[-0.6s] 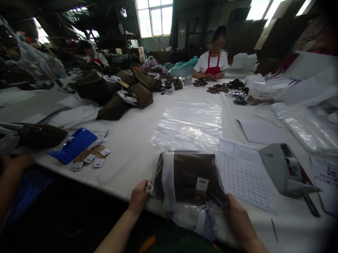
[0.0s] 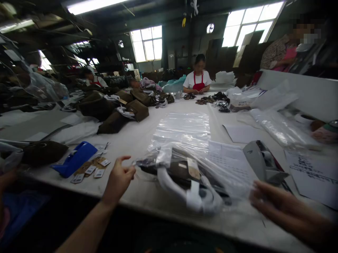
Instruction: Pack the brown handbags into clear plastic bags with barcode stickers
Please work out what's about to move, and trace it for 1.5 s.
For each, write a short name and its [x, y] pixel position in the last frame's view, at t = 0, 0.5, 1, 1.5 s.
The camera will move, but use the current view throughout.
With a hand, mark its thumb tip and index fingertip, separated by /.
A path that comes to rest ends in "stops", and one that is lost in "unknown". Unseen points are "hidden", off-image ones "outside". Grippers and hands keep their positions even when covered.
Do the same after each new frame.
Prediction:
brown handbag: [182, 179] [187, 166] [178, 159] [180, 164]
clear plastic bag: [190, 179] [190, 150] [186, 143] [183, 152]
left hand: [136, 174]/[135, 165] [133, 131]/[143, 127] [123, 122]/[131, 120] [126, 145]/[131, 134]
right hand: [250, 195]/[252, 194] [261, 105]/[269, 105] [258, 114]/[263, 112] [238, 148]/[231, 136]

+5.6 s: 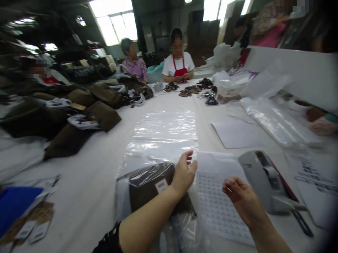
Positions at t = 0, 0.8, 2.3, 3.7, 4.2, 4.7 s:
brown handbag: [156, 191] [153, 205] [148, 207] [155, 198] [112, 232] [124, 242]
clear plastic bag: [157, 204] [151, 217] [145, 227] [155, 213] [122, 206] [127, 222]
right hand: [231, 181]/[231, 185] [118, 183]/[128, 182] [122, 175]/[135, 175] outside unknown

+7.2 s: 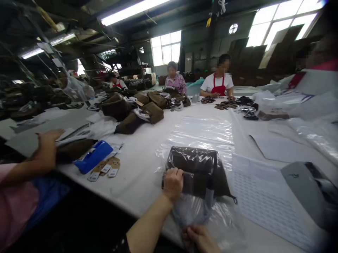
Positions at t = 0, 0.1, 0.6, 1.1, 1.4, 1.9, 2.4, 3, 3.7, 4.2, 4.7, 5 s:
brown handbag: [196, 173] [195, 173] [193, 168] [193, 166] [192, 168] [191, 167] [196, 163] [198, 164] [197, 169] [200, 182] [197, 179] [199, 177]
clear plastic bag: [198, 190] [196, 189] [194, 179] [193, 173] [192, 180] [195, 187] [199, 184] [199, 187] [196, 176] [197, 190] [195, 186] [196, 185]
left hand: [184, 175]/[185, 175] [191, 185]/[191, 176] [191, 186]/[193, 175] [192, 185]/[190, 173] [193, 184]/[190, 172] [188, 187]/[183, 174] [190, 176]/[192, 168] [178, 218]/[184, 211] [177, 210]/[181, 209] [166, 215]/[168, 226] [185, 212]/[189, 199] [188, 202]/[190, 187]
right hand: [185, 226]/[183, 234] [183, 226]/[181, 237] outside outside outside [187, 180]/[190, 178] [249, 203]/[229, 201] [238, 222]/[226, 222] unknown

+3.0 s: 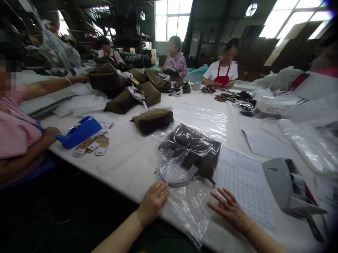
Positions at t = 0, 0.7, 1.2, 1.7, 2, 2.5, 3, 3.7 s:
brown handbag: [190, 151] [188, 156] [189, 168] [187, 165] [189, 164] [183, 162] [183, 161] [187, 171]
clear plastic bag: [187, 172] [186, 162] [185, 175] [184, 172] [186, 170] [180, 165] [181, 166] [183, 174]
left hand: [164, 198]/[171, 193] [164, 191]/[167, 191] [153, 195]/[153, 204] [171, 193]/[178, 183] [175, 185]/[179, 172] [175, 182]/[178, 169] [176, 181]/[177, 167] [176, 184]/[176, 169]

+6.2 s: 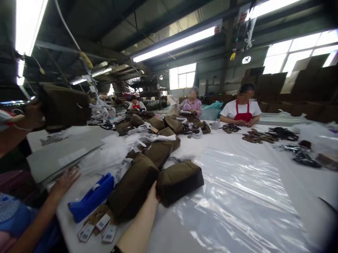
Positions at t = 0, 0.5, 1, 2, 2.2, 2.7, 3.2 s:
brown handbag: hidden [201, 195] outside outside outside outside outside

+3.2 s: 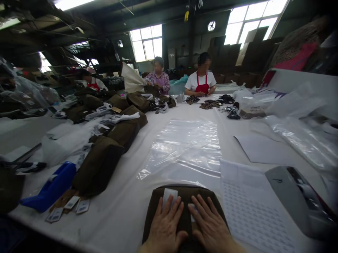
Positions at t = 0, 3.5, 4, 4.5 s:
brown handbag: [185, 214] [185, 224] [183, 233] outside
clear plastic bag: hidden [185, 211] [184, 222] outside
left hand: [187, 234]/[186, 207] [140, 214]/[140, 194] outside outside

